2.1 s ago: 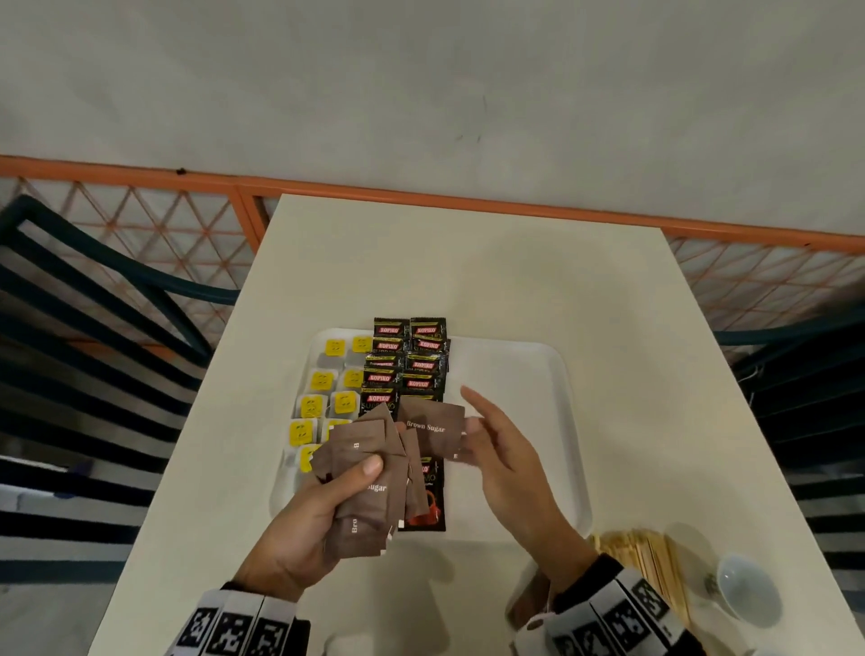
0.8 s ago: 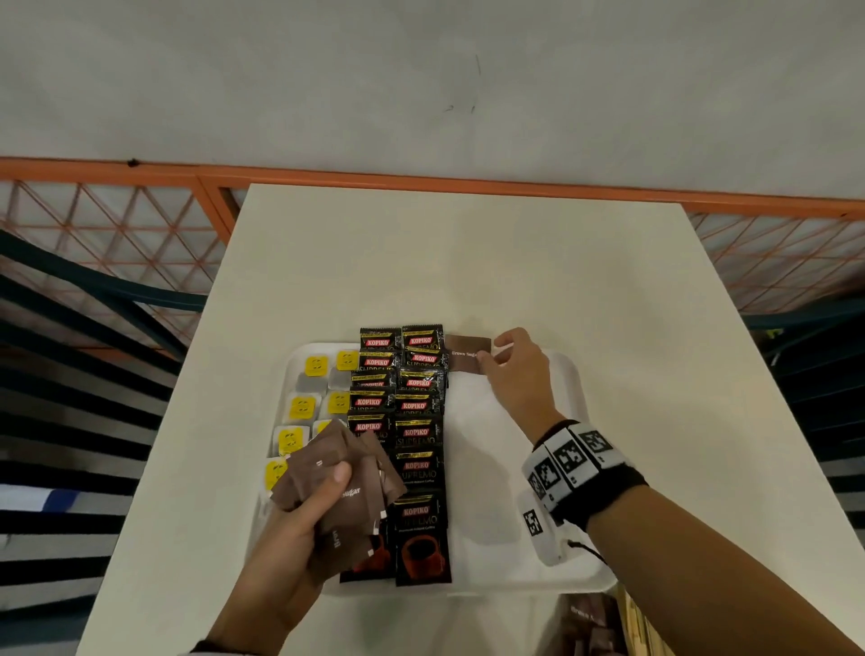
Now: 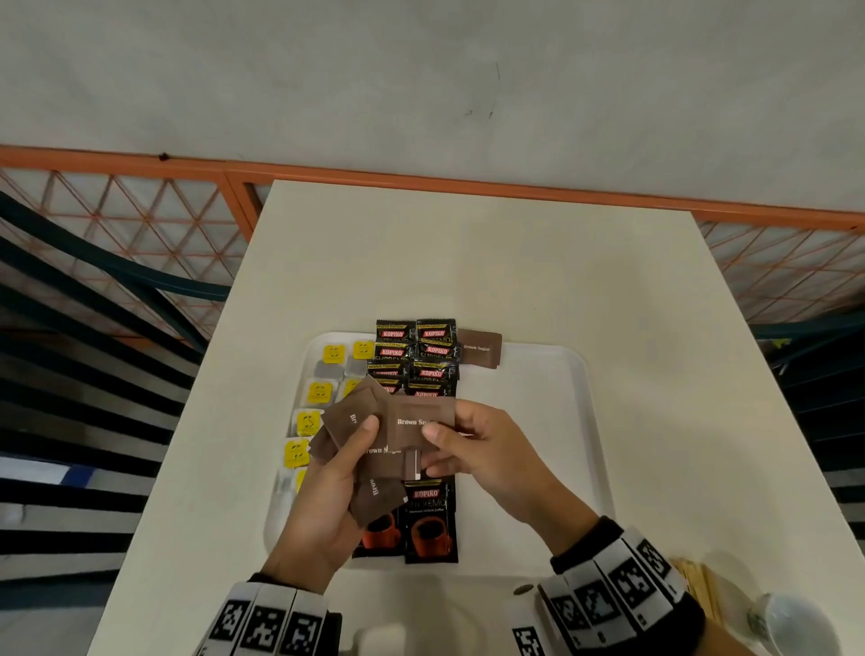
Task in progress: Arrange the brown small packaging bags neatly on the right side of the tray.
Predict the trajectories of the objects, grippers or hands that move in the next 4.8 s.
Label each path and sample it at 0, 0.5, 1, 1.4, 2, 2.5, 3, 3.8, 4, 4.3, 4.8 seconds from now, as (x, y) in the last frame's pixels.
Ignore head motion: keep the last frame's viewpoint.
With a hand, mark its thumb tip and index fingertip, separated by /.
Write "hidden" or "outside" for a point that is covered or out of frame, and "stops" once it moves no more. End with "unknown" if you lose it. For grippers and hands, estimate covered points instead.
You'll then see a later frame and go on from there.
stack of brown sugar packets: (362, 453) (363, 454) (367, 454) (365, 449) (341, 453) (352, 458) (358, 457) (367, 473) (370, 472) (372, 481) (371, 481)
brown sugar packet: (420, 421) (491, 367) (480, 361) stops
brown sugar packet: hidden hidden hidden hidden (421, 435) (480, 379) (477, 377) stops
brown sugar packet: hidden hidden hidden hidden hidden hidden hidden (401, 411) (417, 399) (464, 384) (478, 396)
left hand: (376, 420)/(387, 399) (367, 430)/(376, 406) (369, 428)/(379, 405) (368, 428)/(377, 404) (340, 426)/(352, 407) (348, 429)/(359, 412) (352, 430)/(363, 410) (380, 445)/(392, 415) (381, 444)/(389, 418) (378, 446)/(382, 424) (377, 449)/(379, 428)
right hand: (427, 429)/(413, 408) (491, 370)/(505, 368) (486, 364)/(504, 357) (435, 386)/(443, 399) (431, 439)/(436, 424) (489, 376)/(500, 363) (491, 366)/(503, 351) (412, 423)/(391, 410) (428, 415)/(408, 403) (478, 393)/(471, 377) (491, 387)/(499, 379)

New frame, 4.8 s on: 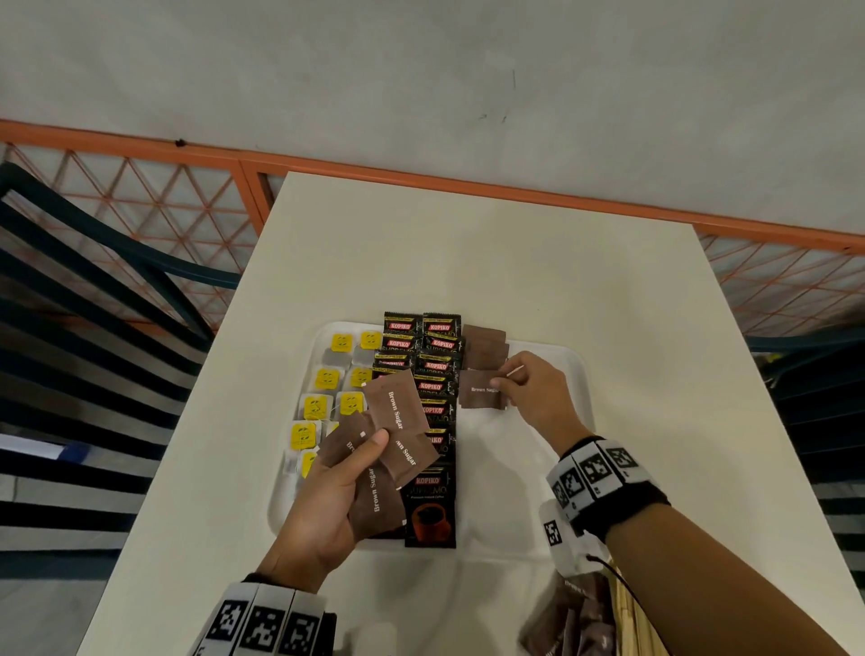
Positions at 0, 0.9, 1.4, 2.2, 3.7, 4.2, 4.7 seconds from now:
stack of brown sugar packets: (378, 463) (374, 476) (359, 484) (366, 516) (367, 516) (360, 535) (354, 526)
brown sugar packet: (395, 403) (433, 402) (483, 408) (487, 416) stops
brown sugar packet: (411, 454) (409, 457) (391, 454) (422, 489) (485, 428) stops
brown sugar packet: hidden hidden hidden hidden (411, 487) (474, 473) (480, 440)
brown sugar packet: hidden hidden hidden hidden (381, 563) (379, 590) (373, 582)
left hand: (384, 433)/(388, 413) (391, 442)/(394, 416) (375, 442)/(376, 421) (397, 475)/(402, 462) (394, 484)/(397, 469) (386, 510)/(401, 500) (380, 509)/(396, 494)
right hand: (494, 381)/(502, 374) (441, 416)/(442, 412) (494, 397)/(497, 389) (445, 467)/(428, 449) (461, 442)/(457, 436) (488, 473)/(488, 472) (491, 438)/(503, 436)

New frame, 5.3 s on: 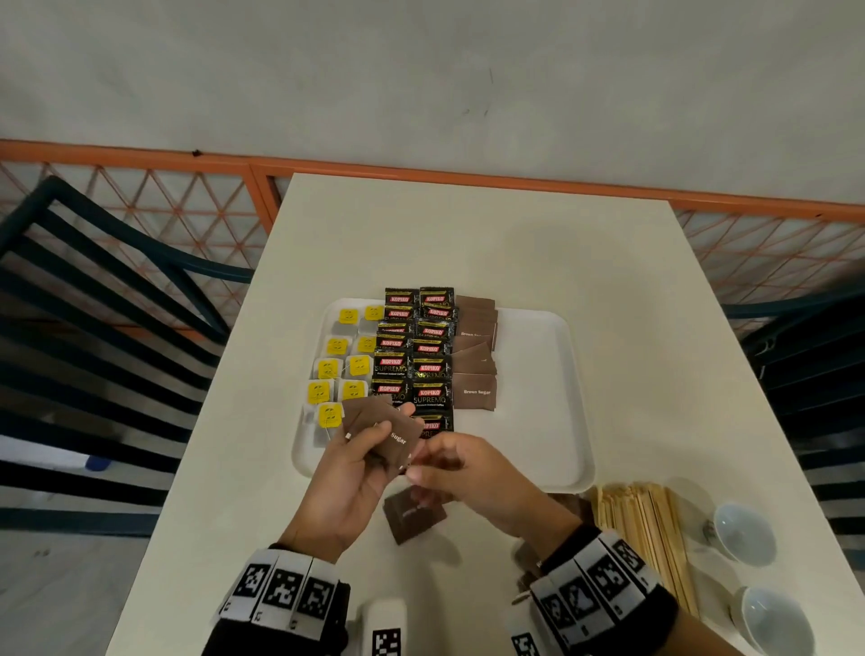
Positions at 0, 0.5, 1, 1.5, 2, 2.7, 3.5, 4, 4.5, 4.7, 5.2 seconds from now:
stack of brown sugar packets: (381, 430) (354, 465) (369, 471) (371, 451) (368, 458) (376, 446) (386, 450) (395, 445) (398, 455) (411, 451) (476, 452)
brown sugar packet: (414, 513) (407, 538) (409, 477) (428, 475) (477, 407) (477, 400) (477, 400) (477, 400) hidden hidden hidden
brown sugar packet: hidden hidden hidden hidden hidden (411, 436) (473, 417) (475, 410) stops
brown sugar packet: hidden hidden hidden hidden hidden hidden hidden (427, 450) (479, 433) (472, 432) (472, 425)
left hand: (390, 422)/(395, 395) (359, 460)/(371, 433) (382, 453)/(392, 441) (400, 459)/(404, 436) (374, 460)/(388, 433) (405, 452)/(406, 429) (397, 460)/(400, 429) (416, 445)/(419, 425) (399, 461)/(405, 449) (405, 455)/(415, 440) (468, 457)/(460, 448)
right hand: (408, 469)/(408, 461) (415, 534)/(394, 497) (425, 478)/(423, 472) (447, 460)/(439, 450) (494, 400)/(496, 395) (429, 455)/(430, 452) (491, 417)/(498, 416) (438, 454)/(433, 450) (488, 437)/(500, 434) (484, 436)/(498, 435) (543, 461)/(549, 465)

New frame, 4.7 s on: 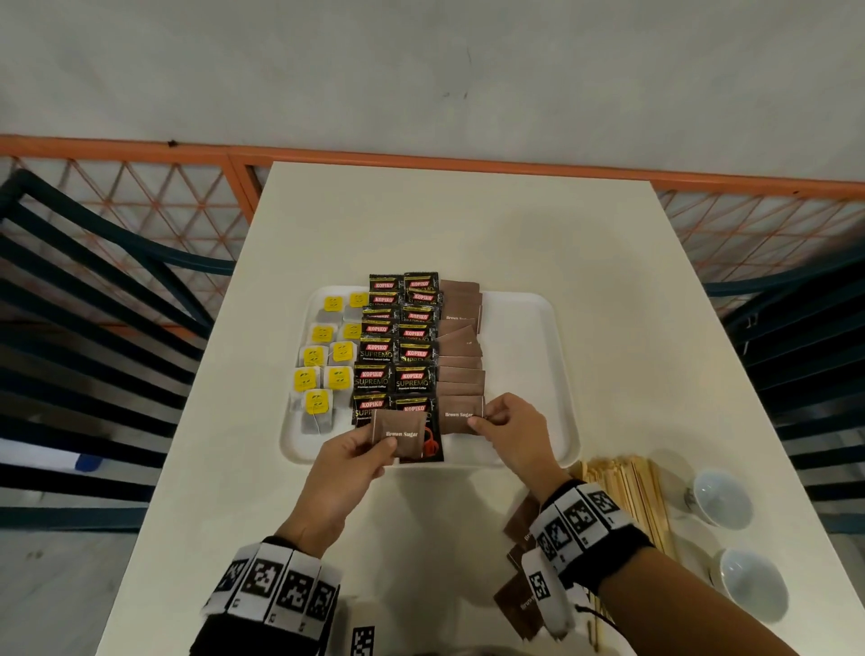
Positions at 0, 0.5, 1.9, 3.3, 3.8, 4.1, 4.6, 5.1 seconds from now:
stack of brown sugar packets: (397, 433) (463, 432) (469, 443) stops
pile of brown sugar packets: (524, 561) (524, 561) (628, 625) outside outside outside (616, 634) (716, 622)
left hand: (392, 437)/(401, 421) (455, 437)/(447, 429) (526, 632)/(504, 529) (508, 594)/(468, 506) (511, 615)/(498, 519) (504, 575)/(501, 536) (507, 555)/(500, 518) (513, 566)/(519, 524)
right hand: (470, 417)/(485, 415) (528, 438)/(534, 442) (600, 589)/(590, 550) (524, 521)/(527, 500) (548, 497)/(552, 465) (538, 515)/(538, 482) (505, 500)/(516, 469) (557, 480)/(561, 444)

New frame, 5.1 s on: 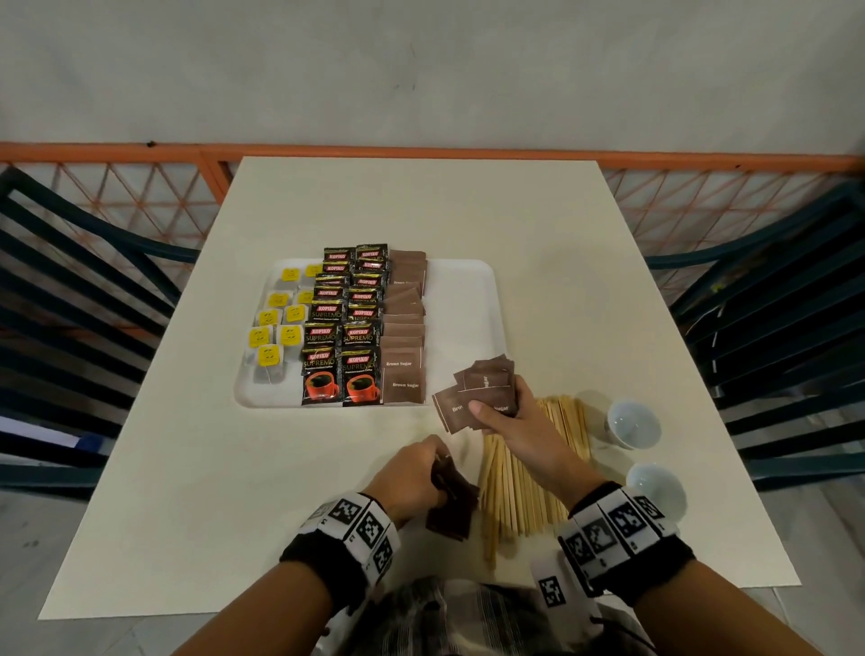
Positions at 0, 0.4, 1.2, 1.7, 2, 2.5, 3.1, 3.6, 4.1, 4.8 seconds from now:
pile of brown sugar packets: (476, 399) (452, 424) (381, 379) (337, 398) (316, 397) (319, 389) (301, 390) (289, 387) (305, 379) (282, 374)
brown sugar packet: hidden hidden hidden hidden hidden (343, 384) (389, 370) (398, 386) (393, 383) (386, 378)
left hand: (441, 489)/(450, 455) (429, 437)/(441, 436) (321, 375)/(344, 370) (307, 396)/(345, 379) (275, 352)/(333, 361) (307, 370)/(332, 363) (307, 378)/(326, 368) (297, 379)/(313, 359) (315, 371)/(334, 353) (295, 367)/(320, 350)
right hand: (473, 403)/(480, 375) (454, 426)/(446, 406) (372, 388)/(373, 364) (331, 405)/(330, 381) (307, 408)/(316, 375) (316, 400)/(352, 351) (404, 368)/(397, 363) (412, 381)/(416, 370) (347, 372)/(353, 369) (401, 347)/(390, 343)

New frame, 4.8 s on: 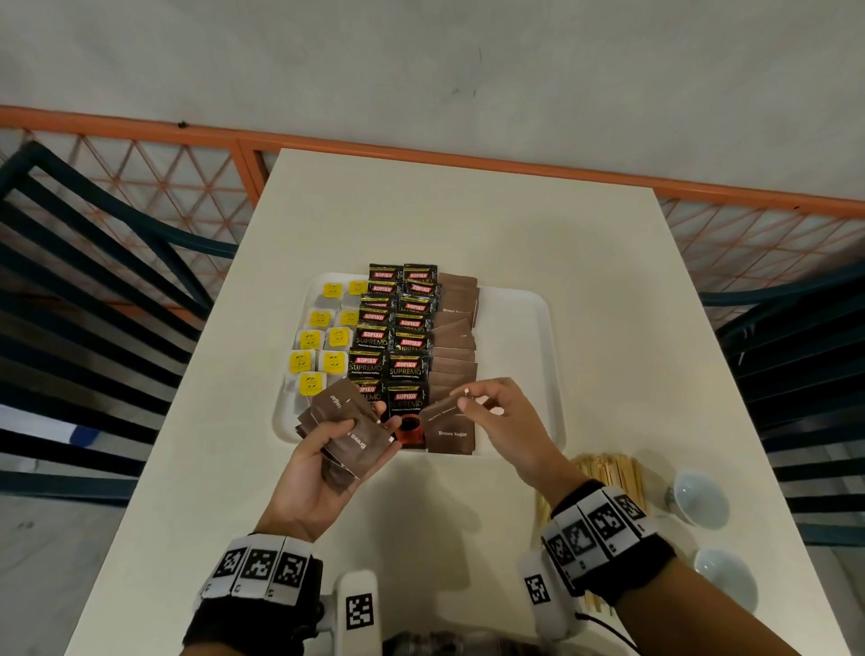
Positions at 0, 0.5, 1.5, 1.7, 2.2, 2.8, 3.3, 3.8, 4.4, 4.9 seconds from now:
pile of brown sugar packets: (345, 431) (358, 434) (372, 434) (378, 430) (373, 427) (358, 423) (377, 420) (377, 412) (377, 403) (358, 403)
brown sugar packet: hidden hidden (387, 454) (401, 451) (414, 444) (451, 388) (449, 390) hidden hidden (449, 392)
brown sugar packet: hidden hidden hidden hidden hidden hidden (397, 402) (427, 397) (422, 396) (452, 365)
left hand: (364, 430)/(382, 401) (379, 431)/(394, 404) (386, 433)/(405, 413) (414, 424)/(417, 408) (396, 417)/(404, 402) (379, 411)/(395, 405) (391, 411)/(401, 391) (402, 395)/(414, 384) (402, 391)/(406, 373) (361, 381)/(379, 368)
right hand: (462, 397)/(453, 394) (472, 380)/(461, 393) (436, 396)/(437, 388) (397, 427)/(402, 409) (423, 428)/(408, 405) (470, 391)/(474, 389) (464, 376)/(470, 379) (434, 390)/(426, 384) (437, 385)/(438, 367) (467, 357)/(470, 353)

